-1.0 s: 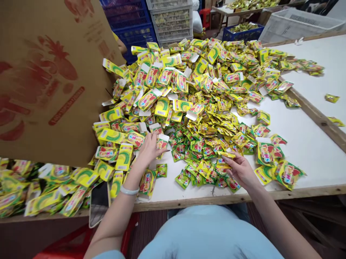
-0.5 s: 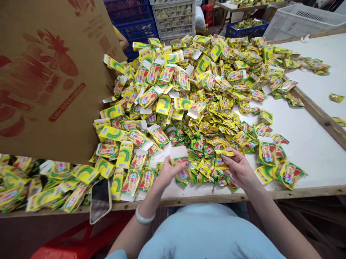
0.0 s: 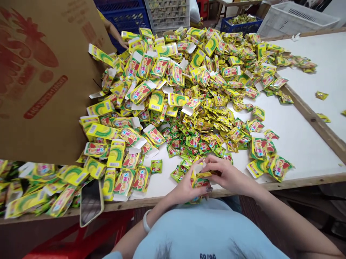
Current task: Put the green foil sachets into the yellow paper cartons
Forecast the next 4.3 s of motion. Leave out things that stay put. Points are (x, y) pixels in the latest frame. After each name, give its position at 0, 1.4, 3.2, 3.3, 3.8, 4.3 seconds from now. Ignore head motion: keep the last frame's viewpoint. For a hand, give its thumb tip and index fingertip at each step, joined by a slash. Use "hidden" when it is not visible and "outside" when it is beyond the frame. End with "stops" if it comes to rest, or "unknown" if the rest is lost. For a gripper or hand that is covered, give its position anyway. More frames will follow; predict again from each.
yellow paper carton: (200, 183) (291, 144) (291, 144) (291, 144) (291, 144) hidden
yellow paper carton: (154, 135) (154, 135) (154, 135) (155, 138) (167, 146) (168, 150)
bunch of foil sachets: hidden (229, 134) (207, 162) (208, 161) (220, 158) (210, 155)
right hand: (205, 174)/(199, 176) (226, 134)/(223, 138) (205, 165)/(203, 163) (207, 165)/(205, 163) (218, 161)/(218, 159) (209, 158)/(209, 155)

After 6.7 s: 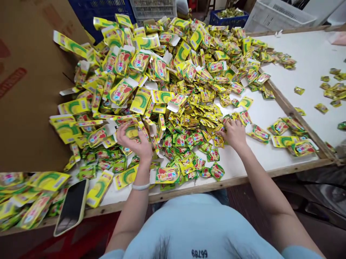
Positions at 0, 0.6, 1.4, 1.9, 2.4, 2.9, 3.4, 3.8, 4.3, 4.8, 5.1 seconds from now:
yellow paper carton: (167, 175) (167, 175) (167, 176) (168, 184) (186, 175) (178, 179) (164, 185) (160, 195) (167, 194) (171, 197) (172, 195)
bunch of foil sachets: hidden (215, 161) (202, 173) (203, 174) (203, 160) (194, 177) (200, 158) (186, 164) (187, 165) (185, 178) (184, 180)
left hand: (141, 131)/(133, 126) (186, 160)/(186, 151) (165, 180)/(174, 166) (171, 185)/(180, 176) (182, 172)/(187, 161) (176, 165)/(188, 165) (186, 177)/(186, 168) (185, 182)/(192, 183) (173, 167)/(199, 183) (196, 197)/(193, 194) (193, 199)/(200, 180)
right hand: (223, 129)/(228, 125) (217, 155)/(221, 154) (206, 167)/(202, 166) (204, 174)/(206, 167) (205, 163)/(205, 156) (189, 181)/(191, 176) (195, 162)/(201, 158) (185, 169)/(186, 166) (186, 171)/(184, 165) (185, 181)/(182, 181) (190, 179)/(189, 180)

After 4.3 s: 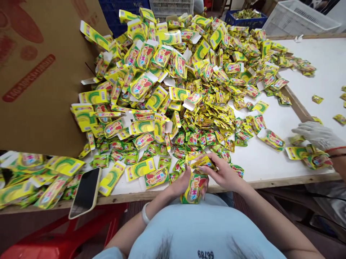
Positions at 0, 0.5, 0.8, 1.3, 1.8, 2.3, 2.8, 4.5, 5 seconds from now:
yellow paper carton: (195, 187) (196, 191) (196, 190) (202, 190) (288, 132) stops
bunch of foil sachets: (202, 162) (200, 175) (199, 176) hidden hidden hidden hidden hidden hidden
yellow paper carton: hidden hidden hidden hidden hidden hidden hidden (174, 163) (194, 178)
bunch of foil sachets: hidden hidden hidden hidden (193, 158) (194, 155) (191, 166) (196, 171) (202, 171)
left hand: (188, 163)/(212, 182) (212, 195)/(206, 191) (210, 196)/(214, 179) (215, 204)/(210, 166) (182, 165)/(182, 161) (191, 165)/(192, 158) (194, 170)/(193, 169) (185, 161)/(189, 155) (207, 193)/(203, 178)
right hand: (201, 168)/(199, 162) (200, 178)/(197, 178) (205, 176)/(204, 177) (211, 195)/(208, 205) (222, 157)/(220, 150) (202, 158)/(197, 155) (197, 166)/(197, 164) (199, 167)/(198, 168) (205, 171)/(196, 172)

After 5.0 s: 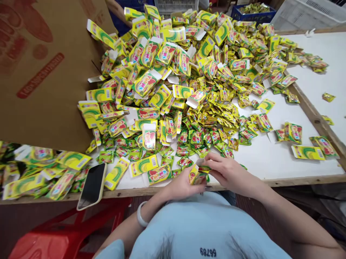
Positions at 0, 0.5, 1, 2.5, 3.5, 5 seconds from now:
yellow paper carton: (196, 176) (206, 179) (310, 156) (312, 167) stops
yellow paper carton: (170, 127) (170, 127) (170, 127) (195, 144) (200, 173) (293, 144)
bunch of foil sachets: hidden hidden hidden (207, 152) (210, 167) hidden
left hand: (209, 190)/(205, 175) (214, 193)/(217, 170) (219, 141)/(217, 133) (178, 145)/(185, 141) (209, 184)/(205, 154) (200, 143)/(198, 148)
right hand: (207, 169)/(198, 169) (214, 181)/(210, 188) (245, 140)/(250, 140) (212, 157)/(205, 155) (213, 170)/(207, 171) (221, 150)/(220, 153)

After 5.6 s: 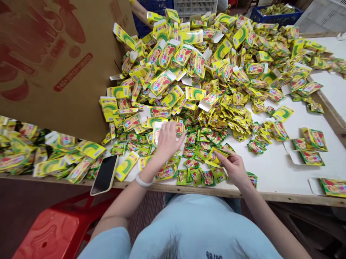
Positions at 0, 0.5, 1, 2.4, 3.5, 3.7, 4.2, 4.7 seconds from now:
yellow paper carton: (179, 128) (188, 151) (193, 153) hidden (291, 158) stops
bunch of foil sachets: (221, 155) (207, 163) (236, 157) hidden hidden hidden hidden hidden
yellow paper carton: hidden (177, 132) (177, 132) (177, 132) (177, 132) (177, 131) (197, 152) (202, 152)
bunch of foil sachets: hidden hidden hidden hidden (209, 157) (217, 157) (209, 166) (211, 175)
left hand: (187, 139)/(185, 135) (181, 151)/(188, 155) (207, 156)/(209, 155) (232, 153)/(232, 145) (202, 154)/(206, 152) (181, 148)/(188, 139) (202, 150)/(201, 155) (210, 154)/(211, 150)
right hand: (214, 156)/(212, 154) (209, 158)/(205, 156) (232, 155)/(234, 154) (265, 146)/(265, 143) (207, 160)/(207, 148) (213, 154)/(212, 151) (206, 165)/(205, 162) (209, 174)/(207, 171)

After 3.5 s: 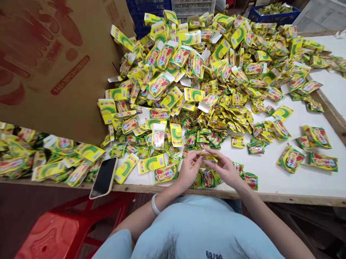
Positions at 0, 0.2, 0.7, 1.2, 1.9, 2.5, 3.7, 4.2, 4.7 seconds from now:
yellow paper carton: (176, 134) (176, 132) (196, 153) (201, 153) (206, 165) (207, 167) hidden (312, 143) (312, 143)
bunch of foil sachets: (208, 158) (216, 158) (209, 168) (211, 176) (219, 168) (226, 169) hidden hidden hidden
left hand: (202, 155)/(205, 153) (180, 149)/(187, 140) (201, 152)/(200, 157) (209, 155)/(210, 151) (223, 185)/(219, 173) (223, 183)/(224, 173) (206, 185)/(208, 164) (204, 168)/(202, 150) (238, 123)/(239, 108)
right hand: (206, 161)/(206, 149) (213, 155)/(211, 152) (205, 167)/(204, 163) (209, 175)/(207, 172) (231, 167)/(221, 169) (229, 172)/(223, 168) unknown

